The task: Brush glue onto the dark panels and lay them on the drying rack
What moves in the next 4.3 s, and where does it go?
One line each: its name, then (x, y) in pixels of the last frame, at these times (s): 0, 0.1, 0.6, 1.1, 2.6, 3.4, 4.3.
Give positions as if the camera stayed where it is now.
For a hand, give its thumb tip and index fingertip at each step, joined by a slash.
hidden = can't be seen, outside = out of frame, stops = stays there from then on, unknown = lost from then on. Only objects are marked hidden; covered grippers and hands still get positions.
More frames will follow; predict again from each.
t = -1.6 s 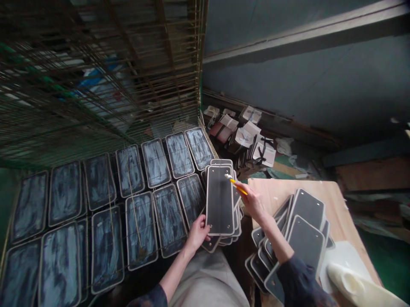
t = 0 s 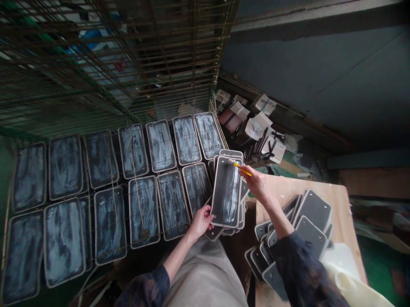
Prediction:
yellow-handled glue brush: (242, 169) (240, 168) (233, 169) (226, 210) (232, 229) (249, 173) (234, 221)
right hand: (242, 173)/(238, 169) (239, 171)/(235, 167) (234, 174)/(230, 170) (230, 215)/(225, 212) (237, 234)/(232, 230) (249, 178)/(246, 173) (240, 225)/(235, 223)

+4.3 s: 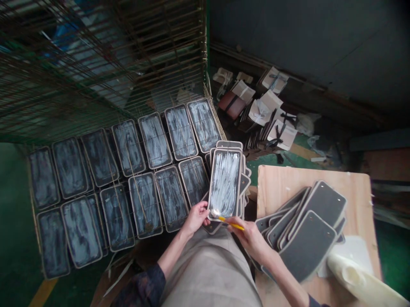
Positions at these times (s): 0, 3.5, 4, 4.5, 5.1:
yellow-handled glue brush: (227, 221) hidden (62, 144) (73, 142) (65, 145)
dark panel with light rim: (225, 184) (97, 160) (96, 161) (100, 161) (100, 161)
left hand: (212, 209)/(212, 208) (78, 182)/(83, 182) (80, 185)/(86, 187) (84, 185)/(88, 187) (86, 185)/(90, 187)

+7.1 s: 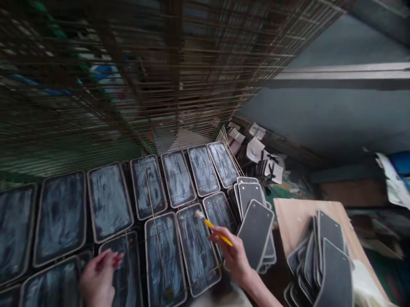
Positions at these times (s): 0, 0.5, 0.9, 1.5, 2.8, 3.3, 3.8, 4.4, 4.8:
yellow-handled glue brush: (213, 229) (296, 237) (308, 235) (283, 207) (282, 202) (281, 203) (265, 227) (273, 242) (273, 262)
dark panel with light rim: (254, 234) (282, 249) (298, 241) (293, 230) (293, 233) (289, 229) stops
left hand: (126, 246)/(123, 248) (239, 258)/(236, 253) (248, 243)/(244, 247) (254, 247)/(246, 253) (253, 250)/(247, 257) (249, 249)/(245, 256) stops
right hand: (216, 240)/(211, 233) (299, 249)/(292, 236) (311, 248)/(305, 235) (286, 215)/(279, 207) (284, 206)/(278, 201) (283, 210)/(276, 205) (272, 237)/(263, 230) (280, 244)/(272, 241) (281, 267)/(272, 263)

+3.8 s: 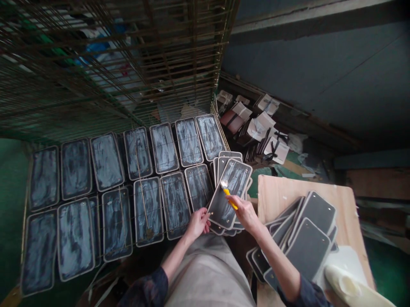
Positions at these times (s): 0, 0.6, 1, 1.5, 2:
yellow-handled glue brush: (229, 194) (232, 208) (226, 223) (247, 212) (251, 184)
right hand: (233, 204)/(225, 197) (237, 210)/(233, 207) (232, 228)/(226, 224) (252, 220)/(248, 215) (258, 188)/(254, 185)

